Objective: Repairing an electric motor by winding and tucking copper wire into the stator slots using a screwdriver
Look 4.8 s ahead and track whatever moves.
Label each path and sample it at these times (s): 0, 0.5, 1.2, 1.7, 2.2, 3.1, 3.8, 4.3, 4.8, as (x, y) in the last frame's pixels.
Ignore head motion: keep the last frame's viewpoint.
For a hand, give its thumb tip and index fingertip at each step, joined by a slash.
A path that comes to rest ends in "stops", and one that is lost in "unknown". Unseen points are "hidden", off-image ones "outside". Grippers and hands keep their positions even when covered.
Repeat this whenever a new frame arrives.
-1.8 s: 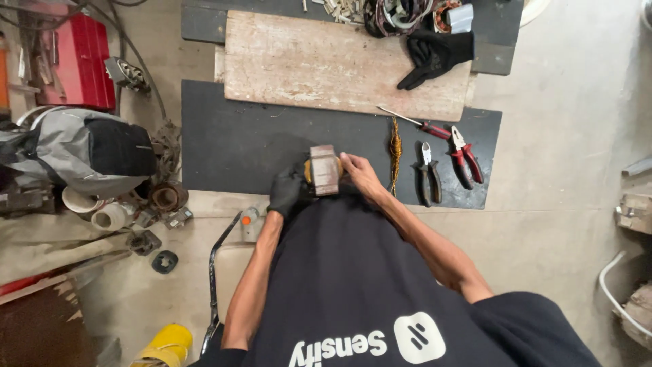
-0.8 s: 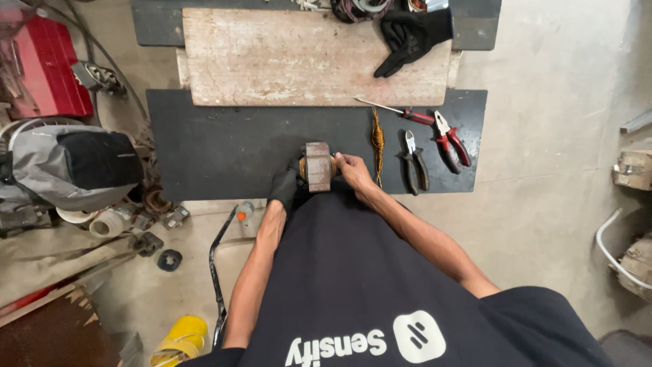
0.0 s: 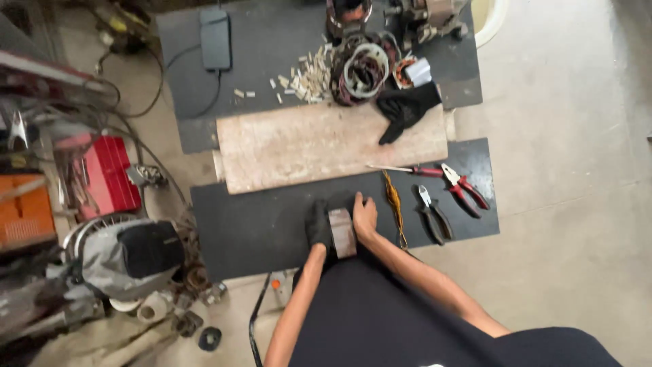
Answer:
metal motor stator with copper windings: (341, 232) (338, 228) (339, 234) (350, 238) (327, 239) (328, 235) (337, 243) (331, 249) (324, 246)
black-handled wire cutters: (432, 213) (432, 213) (432, 213) (432, 213) (432, 213) (432, 213) (432, 211) (393, 239) (373, 245)
left hand: (319, 196)/(325, 203) (315, 197)/(324, 202) (306, 202)/(317, 209) (360, 234)/(352, 226) (339, 238)/(327, 235) (345, 243)/(329, 231) (342, 248)/(338, 243) (310, 245)/(312, 238) (311, 248)/(310, 236)
right hand: (359, 192)/(366, 198) (360, 189)/(348, 202) (366, 196)/(357, 206) (457, 206)/(460, 204) (421, 244)/(405, 239) (416, 185)/(419, 173) (428, 231)/(447, 216) (405, 264)/(405, 251) (383, 271)/(381, 262)

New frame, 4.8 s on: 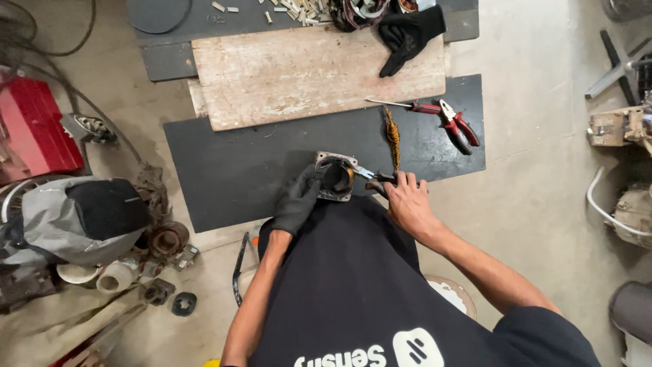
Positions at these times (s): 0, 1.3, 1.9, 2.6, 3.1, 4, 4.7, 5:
metal motor stator with copper windings: (334, 177) (332, 162) (340, 164) (343, 163) (345, 165) (341, 168) (337, 175) (338, 168)
black-handled wire cutters: (378, 178) (371, 163) (388, 163) (392, 160) (394, 156) (392, 161) (395, 175) (405, 181)
left hand: (322, 179)/(318, 168) (318, 166)/(315, 154) (323, 162)/(317, 165) (325, 154)/(323, 160) (326, 153)/(320, 150) (321, 162)/(317, 156) (316, 169)/(308, 167) (315, 161)/(313, 163)
right hand: (393, 201)/(390, 193) (376, 172)/(388, 176) (391, 169)/(393, 177) (398, 170)/(404, 174) (405, 167)/(417, 167) (402, 174)/(407, 174) (405, 187)/(409, 186) (417, 191)/(423, 193)

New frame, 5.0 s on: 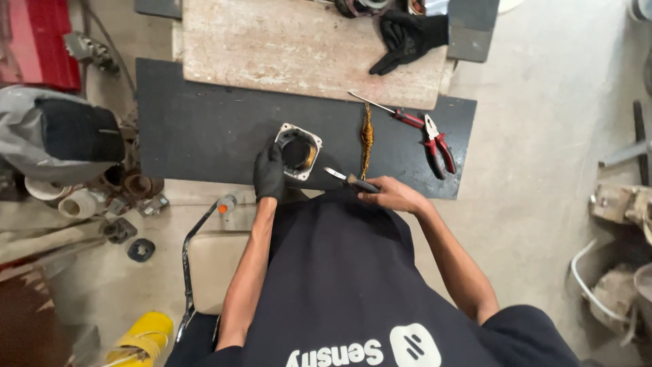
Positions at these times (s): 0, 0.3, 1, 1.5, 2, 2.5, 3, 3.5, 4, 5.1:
black-handled wire cutters: (354, 181) (350, 181) (332, 162) (326, 160) (369, 145) (396, 156) stops
red-handled screwdriver: (394, 112) (394, 112) (394, 112) (394, 112) (394, 112) (394, 112) (394, 112) (394, 112) (397, 115) (343, 195)
left hand: (274, 138)/(275, 140) (277, 133)/(278, 136) (279, 141)/(279, 139) (278, 139)/(278, 135) (275, 144)/(274, 138) (304, 162)/(308, 153) (301, 162)/(302, 147) (289, 164)/(284, 138) (291, 161)/(288, 144) (296, 173)/(282, 156)
right hand: (359, 194)/(366, 198) (357, 196)/(364, 200) (362, 171)/(348, 165) (350, 164)/(341, 136) (382, 162)/(381, 146) (391, 170)/(405, 159) (391, 170)/(414, 160) (386, 141)/(399, 115) (396, 130)/(403, 118) (342, 204)/(335, 183)

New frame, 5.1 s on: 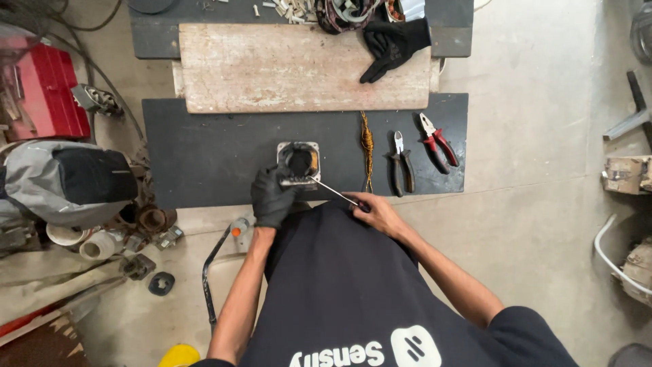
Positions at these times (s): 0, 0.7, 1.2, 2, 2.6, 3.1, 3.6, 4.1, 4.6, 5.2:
red-handled screwdriver: (351, 201) (346, 193) (339, 195) (341, 194) (338, 198) (343, 190) (342, 176) (348, 150) (346, 111) (363, 113)
left hand: (304, 185)/(289, 171) (310, 174)/(274, 158) (316, 185)/(278, 155) (315, 186)/(278, 157) (314, 186)/(279, 156) (319, 175)/(282, 151) (316, 182)/(277, 154) (313, 183)/(279, 154) (312, 185)/(278, 156) (316, 186)/(315, 165)
right hand: (352, 209)/(342, 190) (350, 200)/(336, 188) (348, 210)/(334, 194) (351, 211)/(339, 191) (346, 212)/(335, 198) (350, 202)/(337, 189) (351, 185)/(337, 175) (345, 148)/(347, 150) (345, 117)/(341, 114) (366, 122)/(367, 118)

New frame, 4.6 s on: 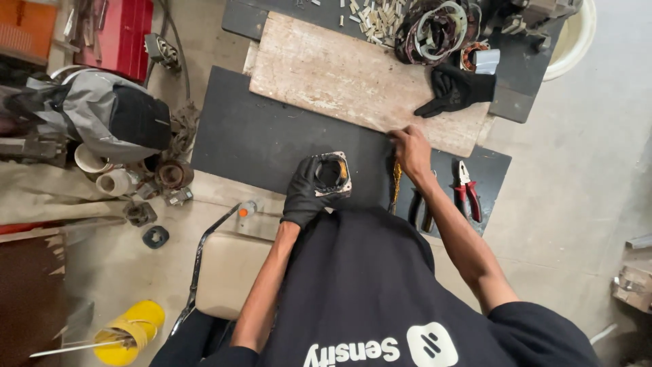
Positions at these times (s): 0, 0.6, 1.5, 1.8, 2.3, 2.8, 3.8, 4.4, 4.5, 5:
metal motor stator with copper windings: (330, 174) (332, 172) (331, 171) (338, 172) (345, 168) stops
red-handled screwdriver: (393, 136) (408, 142) (412, 147) stops
left hand: (339, 193)/(317, 156) (343, 195)/(350, 175) (353, 164)/(338, 169) (332, 164)/(327, 163) (336, 163)/(340, 155) (322, 169)/(319, 172) (329, 186)/(326, 191) (311, 171)/(308, 165) (313, 165)/(308, 159) (323, 170)/(321, 165)
right hand: (391, 141)/(388, 137) (409, 152)/(411, 148) (348, 173)/(346, 178) (350, 172)/(351, 172) (374, 178)/(375, 173) (379, 177)/(375, 174) (370, 185)/(368, 182) (371, 163)/(372, 158) (367, 160)/(367, 154) (369, 164)/(370, 159)

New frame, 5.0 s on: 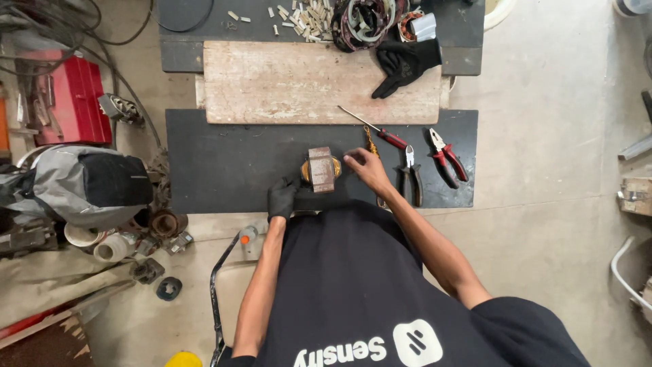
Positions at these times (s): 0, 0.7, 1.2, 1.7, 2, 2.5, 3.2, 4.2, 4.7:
right hand: (343, 161)/(343, 155) (343, 172)/(349, 166) (344, 178)/(345, 169) (355, 162)/(361, 157) (351, 176)/(353, 181) (357, 164)/(365, 155) (445, 150)/(439, 150) (339, 154)/(341, 153) (348, 171)/(351, 164)

